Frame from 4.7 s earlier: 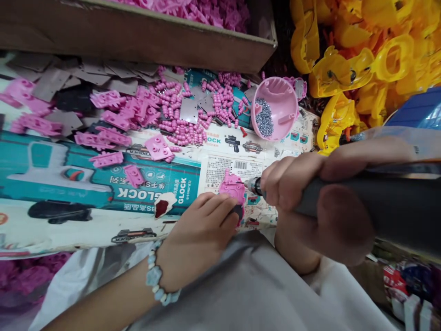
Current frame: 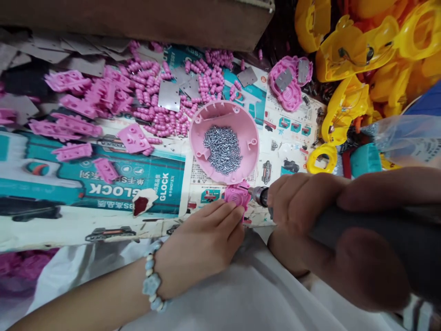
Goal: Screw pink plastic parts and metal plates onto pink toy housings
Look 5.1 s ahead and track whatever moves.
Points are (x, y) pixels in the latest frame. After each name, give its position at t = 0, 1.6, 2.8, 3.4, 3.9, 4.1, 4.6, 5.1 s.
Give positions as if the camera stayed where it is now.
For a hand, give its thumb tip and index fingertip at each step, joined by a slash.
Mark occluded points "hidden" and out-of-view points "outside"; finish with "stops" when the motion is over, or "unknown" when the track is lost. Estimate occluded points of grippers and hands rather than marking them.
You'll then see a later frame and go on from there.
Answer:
pink toy housing: hidden (205, 245) (114, 244) (124, 240) (111, 268) (104, 255) (148, 236) (153, 226)
small pink plastic plate: (105, 170) (105, 170) (105, 170) (105, 170) (162, 195) (181, 204) (196, 184) (195, 192)
left hand: (240, 232)/(236, 230) (125, 245)/(207, 212) (129, 218)/(133, 211) (107, 241)/(133, 223) (91, 253)/(91, 252) (96, 226)/(107, 214) (140, 207)/(146, 193) (141, 204)/(147, 188)

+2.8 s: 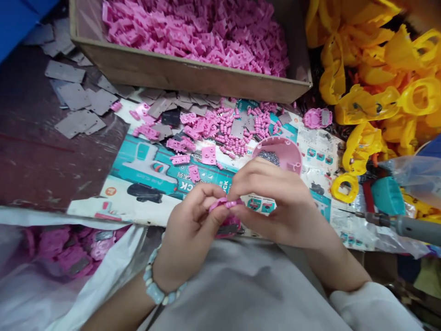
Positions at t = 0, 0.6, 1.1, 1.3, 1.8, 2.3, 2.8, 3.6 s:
pink toy housing: (226, 217) (229, 217) (208, 239) (214, 225) (236, 219) (233, 214) (243, 216) (253, 234)
small pink plastic plate: (194, 173) (194, 173) (225, 196) (237, 205) (245, 192) (251, 197) (244, 203) (258, 235)
left hand: (226, 204)/(227, 200) (222, 215)/(228, 208) (198, 225)/(201, 223) (217, 204)/(211, 200) (241, 196)/(227, 191) (235, 196)/(223, 188) (244, 209)/(248, 199) (253, 243)/(256, 239)
right hand: (231, 211)/(230, 206) (231, 218)/(233, 211) (207, 190)/(204, 192) (238, 206)/(238, 204) (252, 204)/(244, 199) (255, 204)/(253, 201) (252, 219)/(249, 209) (269, 245)/(265, 236)

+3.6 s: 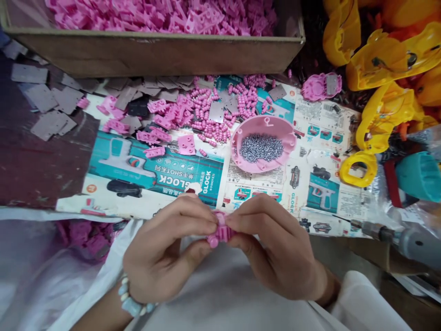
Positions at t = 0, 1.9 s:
pink toy housing: (221, 228) (288, 200)
left hand: (214, 239)/(217, 236) (279, 153)/(256, 155)

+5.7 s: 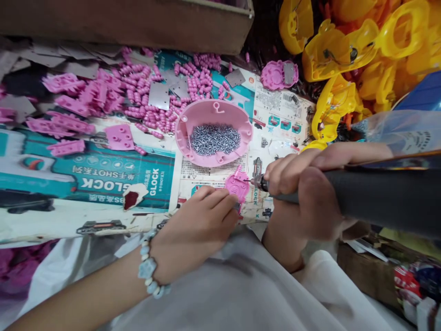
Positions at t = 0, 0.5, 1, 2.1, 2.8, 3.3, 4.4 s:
pink toy housing: (236, 188) outside hidden hidden hidden hidden hidden
pink toy housing: (279, 75) (279, 75) hidden (98, 240) (44, 243) (31, 268) (91, 241)
left hand: (230, 217)/(232, 214) outside/(90, 291) (156, 286)/(181, 281) (54, 220)/(112, 204) (63, 233)/(82, 223) (45, 255)/(54, 258) (74, 218)/(94, 210)

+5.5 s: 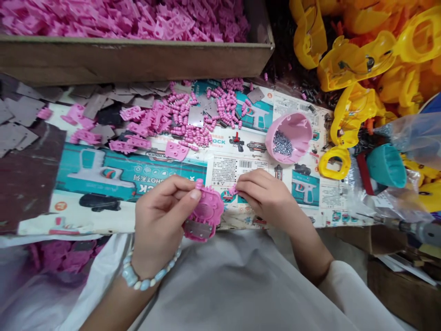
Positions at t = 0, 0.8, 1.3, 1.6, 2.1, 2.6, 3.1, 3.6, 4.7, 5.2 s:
grey electric screwdriver: (424, 234) (424, 234) (424, 234) (424, 234) (424, 234) (424, 234) (424, 234) (424, 234) (424, 234) (421, 220)
pink toy housing: (203, 213) (219, 216) (223, 217) (218, 217) (218, 218) (220, 222) (226, 214) (222, 226) (218, 187) (199, 187)
small pink plastic plate: (232, 190) (219, 191) (226, 213) (220, 222) (220, 219) (217, 200) (225, 208) (223, 224) hidden hidden
left hand: (201, 190)/(200, 191) (215, 197)/(219, 194) (210, 222)/(222, 213) (204, 229)/(213, 221) (210, 221)/(217, 212) (216, 206)/(219, 197) (213, 214)/(220, 205) (214, 231)/(219, 220) (254, 179)/(247, 172) unknown
right hand: (243, 191)/(235, 189) (227, 203)/(223, 200) (230, 220)/(226, 205) (222, 228)/(222, 214) (227, 225)/(227, 211) (225, 204)/(222, 195) (230, 218)/(228, 204) (228, 229)/(222, 216) unknown

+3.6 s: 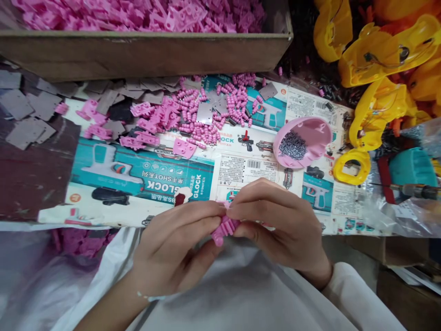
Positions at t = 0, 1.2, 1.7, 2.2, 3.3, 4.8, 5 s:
pink toy housing: (226, 223) (224, 184) (205, 183) (227, 186) (220, 196) (234, 213) (231, 213)
small pink plastic plate: (228, 225) hidden hidden hidden hidden (269, 212) (267, 213)
left hand: (220, 233)/(225, 223) (262, 180)/(255, 173) unknown

